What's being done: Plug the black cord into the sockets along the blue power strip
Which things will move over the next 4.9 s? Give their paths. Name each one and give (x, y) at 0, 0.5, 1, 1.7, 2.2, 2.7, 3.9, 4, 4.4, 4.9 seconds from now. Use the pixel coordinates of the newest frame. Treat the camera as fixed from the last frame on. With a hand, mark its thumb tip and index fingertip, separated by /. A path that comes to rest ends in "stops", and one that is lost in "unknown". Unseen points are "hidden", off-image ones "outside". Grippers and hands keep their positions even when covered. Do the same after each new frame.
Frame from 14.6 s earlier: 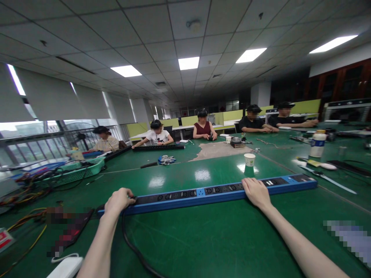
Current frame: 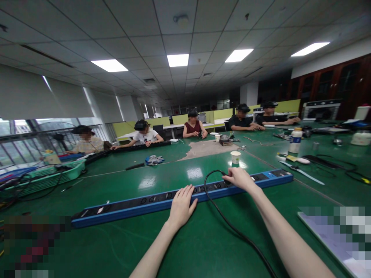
black power cord with plug: (224, 219) (230, 214) (231, 214) (232, 215) (240, 210) (242, 215) (241, 227) stops
right hand: (224, 176)/(231, 178) (225, 172)/(231, 176) (223, 175)/(230, 176) (222, 176)/(227, 174) (224, 162)/(228, 163) (241, 168)/(246, 175) (248, 181)/(240, 174) (247, 181)/(239, 175) (247, 181)/(240, 177) (242, 180)/(241, 177)

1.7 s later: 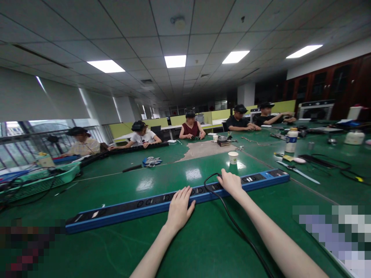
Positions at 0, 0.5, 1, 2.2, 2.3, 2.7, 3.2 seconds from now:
black power cord with plug: (230, 216) (237, 212) (239, 216) (238, 229) stops
right hand: (219, 178)/(224, 175) (221, 163)/(225, 164) (238, 169)/(243, 175) (245, 181)/(237, 175) (244, 182)/(236, 176) (244, 182)/(237, 178) (240, 181)/(238, 178)

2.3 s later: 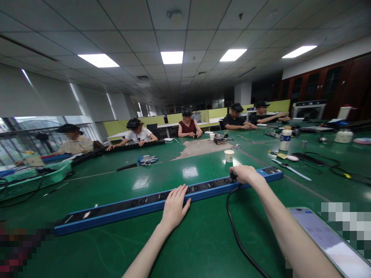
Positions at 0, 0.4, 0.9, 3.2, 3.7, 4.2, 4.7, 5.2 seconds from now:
black power cord with plug: (233, 225) (233, 226) (233, 225) (273, 222) (271, 220) (273, 215) (269, 216) (271, 199)
right hand: (239, 179)/(232, 174) (239, 180)/(233, 176) (235, 178)/(233, 175) (268, 166)/(266, 164) (264, 171)/(261, 169) (270, 161)/(265, 161) (280, 171)/(273, 168) (273, 165)/(277, 166)

